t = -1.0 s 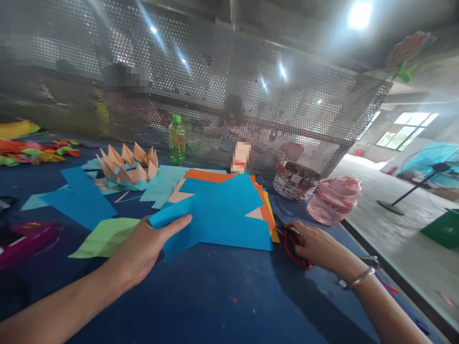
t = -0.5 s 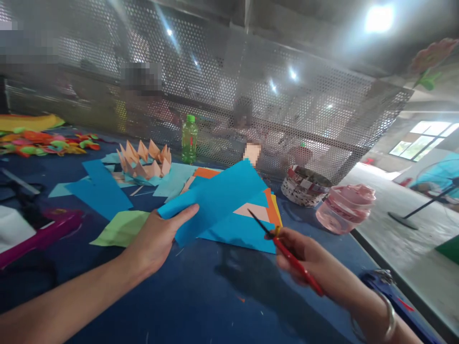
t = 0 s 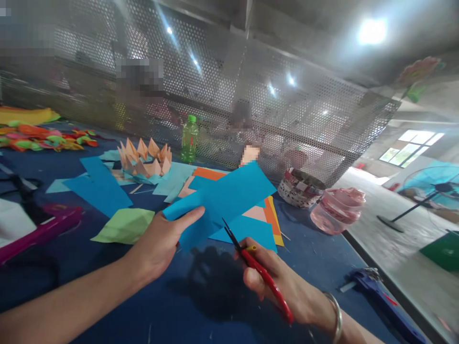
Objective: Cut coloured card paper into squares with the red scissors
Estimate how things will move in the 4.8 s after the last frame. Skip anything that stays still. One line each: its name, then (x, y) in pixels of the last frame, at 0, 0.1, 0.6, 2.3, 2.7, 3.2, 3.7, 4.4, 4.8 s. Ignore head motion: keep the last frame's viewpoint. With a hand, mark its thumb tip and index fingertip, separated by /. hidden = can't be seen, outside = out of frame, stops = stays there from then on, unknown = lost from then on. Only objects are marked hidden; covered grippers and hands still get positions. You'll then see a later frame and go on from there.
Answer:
red and yellow scissors: (252, 262) (249, 260) (245, 259) (244, 262) (243, 263) (242, 261) (243, 262) (243, 265) (246, 265)
blue card sheet: (217, 203) (217, 203) (218, 208) hidden (219, 207) (220, 207) (224, 212) (221, 216) (224, 220)
right hand: (246, 275)/(240, 268) (238, 270)/(235, 266) (232, 271)/(230, 264) (226, 266)/(233, 272) (226, 273)/(234, 271) (229, 275)/(233, 269) (226, 272)/(234, 270) (225, 276)/(236, 273) (228, 270)/(234, 271)

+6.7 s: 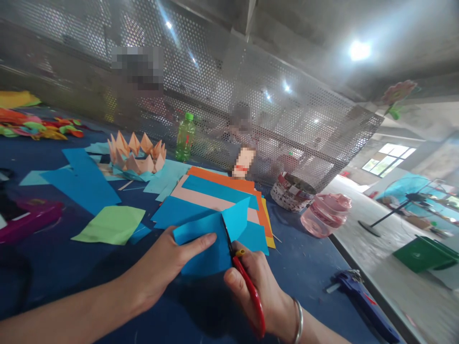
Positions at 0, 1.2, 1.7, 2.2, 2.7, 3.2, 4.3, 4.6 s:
red and yellow scissors: (242, 269) (246, 264) (275, 248) (304, 258) stops
blue card sheet: (207, 239) (206, 254) (201, 243) (197, 233) (201, 243) (204, 258) (217, 245) (217, 248)
blue card piece: hidden (234, 224) (231, 243) (231, 243) (236, 230) (243, 222) (245, 253) (245, 254)
left hand: (217, 231)/(223, 217) (223, 238)/(226, 225) unknown
right hand: (223, 273)/(232, 277) (226, 261)/(236, 277) (262, 234)/(271, 238) (259, 231)/(259, 224) (245, 231)/(252, 237) (252, 226)/(254, 240) (230, 261)/(232, 250) (231, 260)/(232, 249)

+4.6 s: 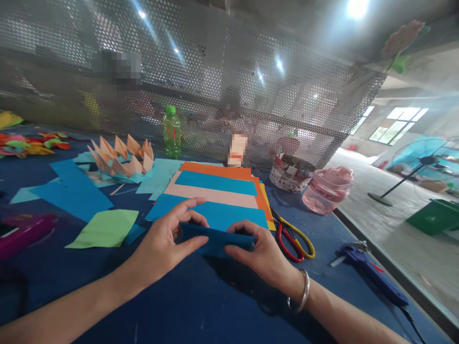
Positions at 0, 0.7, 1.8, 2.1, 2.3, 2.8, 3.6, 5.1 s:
blue card sheet: (209, 239) (212, 239) (211, 235) (206, 236) (206, 237) (211, 236) (204, 229) (208, 229)
blue card piece: (235, 241) (238, 239) (237, 239) hidden hidden hidden (232, 222) (234, 224)
left hand: (208, 234)/(206, 202) (214, 232)/(217, 231) (214, 231)/(215, 224) (212, 234)/(215, 227) (214, 234)/(217, 227) (216, 231)/(217, 225) (205, 219)/(192, 229) (205, 220)/(173, 234)
right hand: (226, 248)/(226, 238) (227, 245)/(230, 252) (231, 241)/(229, 209) (227, 240)/(212, 220) (225, 243)/(210, 221) (234, 227)/(227, 218) (223, 236)/(228, 234) (228, 229)/(231, 247)

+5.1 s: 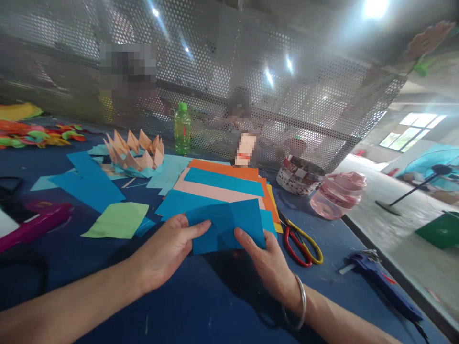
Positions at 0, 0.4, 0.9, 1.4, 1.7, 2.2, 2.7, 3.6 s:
blue card sheet: (218, 226) (222, 233) (224, 234) (224, 235) (226, 230) (228, 223) (230, 230) (230, 230)
left hand: (216, 218)/(184, 229) (224, 225)/(223, 221) (226, 227)/(230, 216) (224, 228)/(219, 229) (217, 222)/(205, 233) (220, 222)/(216, 227) (221, 216)/(220, 226) (219, 211)/(220, 223)
right hand: (238, 228)/(240, 245) (242, 223)/(245, 212) (238, 226)/(240, 220) (233, 233)/(231, 221) (239, 228)/(238, 220) (236, 232)/(241, 237) (236, 234)/(244, 243) (236, 236)/(237, 239)

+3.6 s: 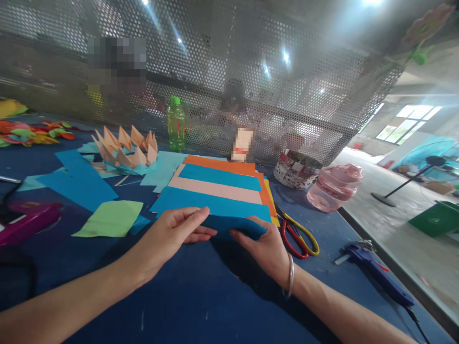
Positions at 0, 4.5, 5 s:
red and yellow scissors: (296, 234) (245, 245) (245, 245)
blue card sheet: (225, 226) hidden (194, 199)
right hand: (232, 231)/(233, 234) (226, 248)/(229, 252) (224, 250)/(232, 254)

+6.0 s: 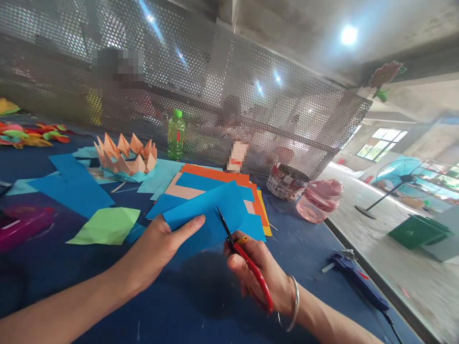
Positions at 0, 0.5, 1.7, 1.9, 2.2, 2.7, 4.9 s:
red and yellow scissors: (242, 254) hidden (246, 256) (246, 256) (246, 258) (247, 260) (292, 241)
blue card sheet: (205, 217) (205, 217) (208, 230) (209, 230) (209, 233) (209, 237) (204, 238)
small blue card offcut: hidden hidden hidden hidden hidden (240, 220) (246, 276)
left hand: (209, 221)/(210, 230) (207, 220)/(211, 228) (214, 229)/(216, 236) (215, 230)/(216, 241) unknown

